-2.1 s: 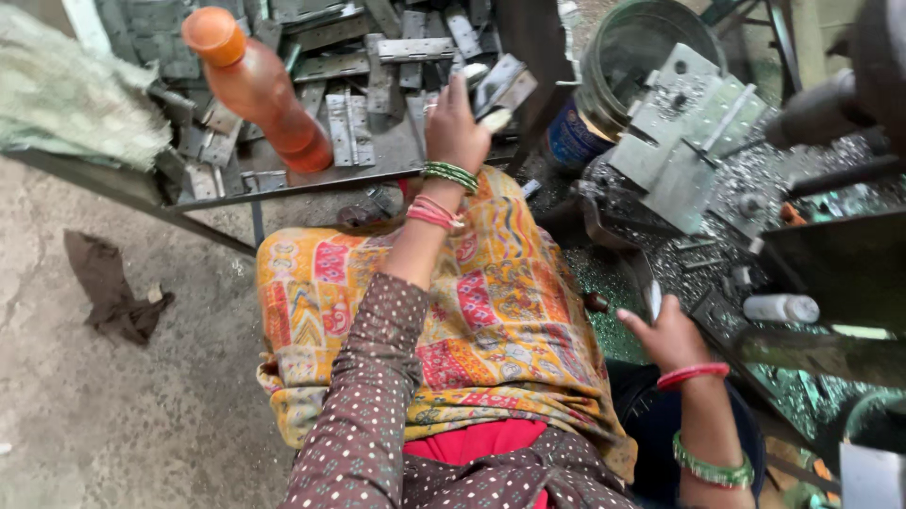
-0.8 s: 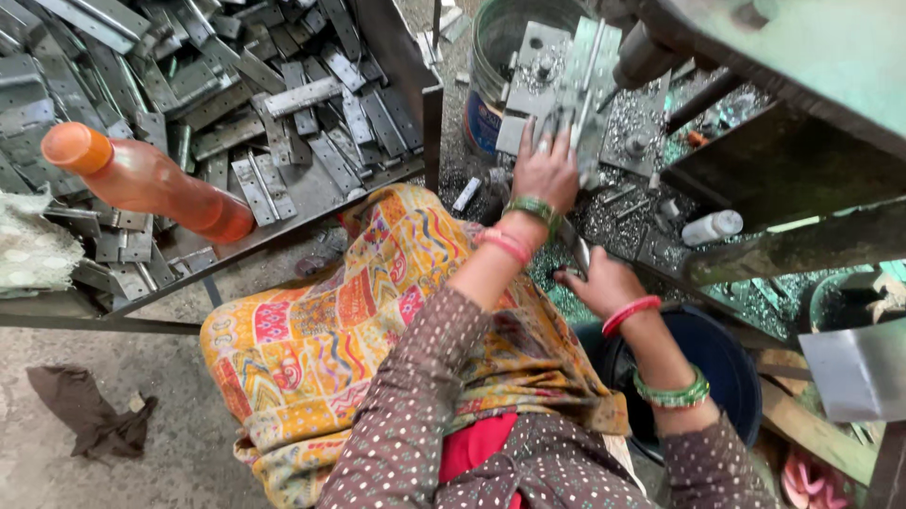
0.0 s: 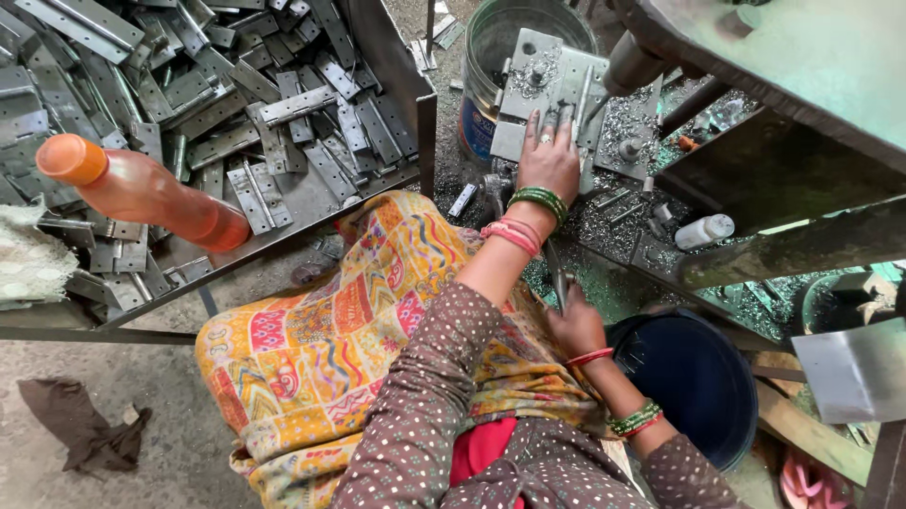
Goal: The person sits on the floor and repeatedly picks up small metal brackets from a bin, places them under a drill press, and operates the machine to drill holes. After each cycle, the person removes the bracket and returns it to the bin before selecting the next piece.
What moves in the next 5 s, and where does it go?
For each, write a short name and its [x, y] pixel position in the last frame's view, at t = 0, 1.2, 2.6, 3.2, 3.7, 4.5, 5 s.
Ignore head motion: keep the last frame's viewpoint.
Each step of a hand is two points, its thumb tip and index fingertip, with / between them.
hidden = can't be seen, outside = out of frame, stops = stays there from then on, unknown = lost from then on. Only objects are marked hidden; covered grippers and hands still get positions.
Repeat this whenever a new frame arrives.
steel hinge bracket: [580, 96] [568, 173] [573, 134] [574, 120] [580, 97] [575, 86] [575, 86]
metal machine lever handle: [558, 280] [583, 269] [557, 282] [558, 281] [555, 289] [567, 276] [557, 252]
left hand: [571, 152]/[569, 140] [562, 210]/[564, 189] [560, 174]/[560, 151] [561, 168]/[557, 143] [563, 155]/[568, 139] [548, 172]/[542, 151] [391, 144]/[364, 124]
right hand: [546, 298]/[568, 279] [593, 253]/[619, 234] [535, 309]/[563, 287] [539, 309]/[565, 293] [540, 310]/[568, 294] [548, 295]/[580, 283] [568, 269]/[575, 255]

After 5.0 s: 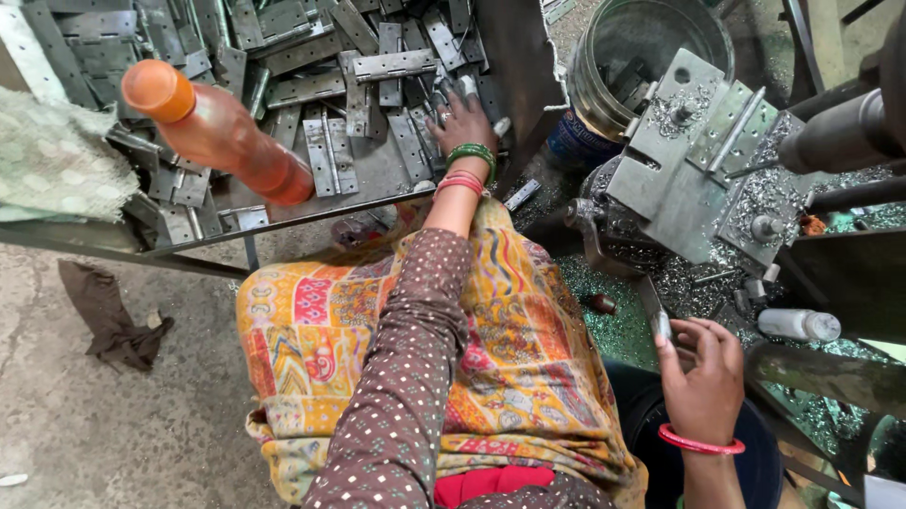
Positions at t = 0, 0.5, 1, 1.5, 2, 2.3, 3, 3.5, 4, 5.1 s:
steel hinge bracket: [733, 130] [733, 130] [733, 130] [733, 130] [733, 130] [733, 130] [768, 91] hidden hidden hidden
steel hinge bracket: [413, 144] [410, 132] [402, 128] [486, 161] [703, 227] [712, 214] [722, 179] [728, 172] [741, 148] [723, 264]
metal machine lever handle: [655, 314] [654, 312] [655, 311] [662, 308] [662, 316] [663, 323] [651, 298] [652, 314] [629, 317] [670, 340]
left hand: [488, 124]/[466, 94] [420, 129]/[408, 103] [416, 142]/[403, 117] [437, 194]/[434, 160] [666, 261]/[653, 221] [684, 257]/[687, 223] [689, 218]/[688, 197] [690, 209]/[694, 194] [700, 196]/[705, 180] [689, 278]/[697, 265]
right hand: [663, 337]/[676, 325] [660, 335]/[670, 325] [659, 334]/[670, 325] [663, 333]/[675, 324] [663, 333]/[674, 324] [662, 334]/[677, 325] [624, 328]/[661, 329] [624, 331]/[660, 327] [612, 336]/[646, 327] [692, 333]/[742, 325]

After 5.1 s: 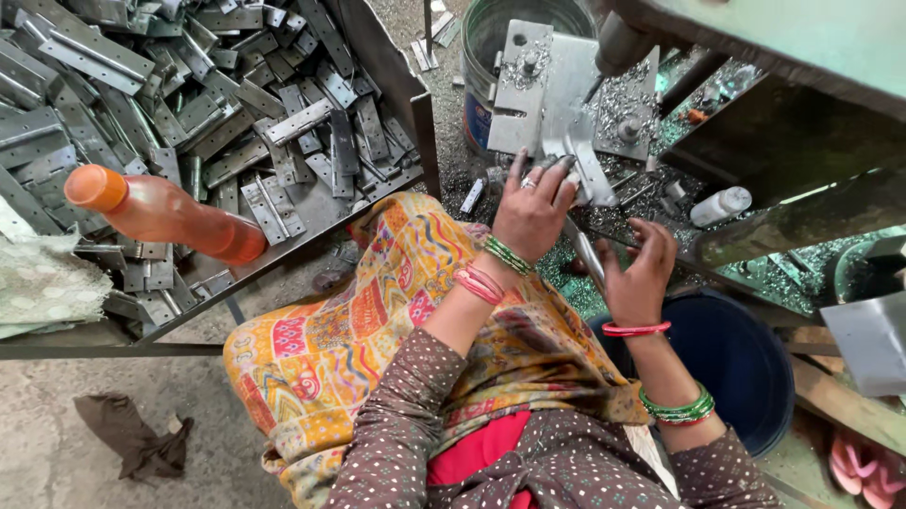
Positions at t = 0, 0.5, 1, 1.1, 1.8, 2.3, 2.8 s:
steel hinge bracket: [579, 170] [529, 147] [570, 126] [572, 123] [567, 106] [576, 86] [583, 72]
metal machine lever handle: [587, 254] [581, 249] [583, 245] [578, 257] [568, 274] [576, 264] [592, 247]
left hand: [568, 194]/[569, 180] [560, 151]/[550, 119] [570, 149]/[562, 122] [568, 149]/[562, 131] [567, 142]/[554, 113] [567, 140]/[565, 124] [571, 125]/[568, 118]
right hand: [602, 241]/[636, 218] [598, 250]/[631, 221] [591, 257]/[617, 230] [572, 276]/[598, 248] [555, 292]/[580, 280] [562, 286]/[589, 269] [578, 271]/[606, 265]

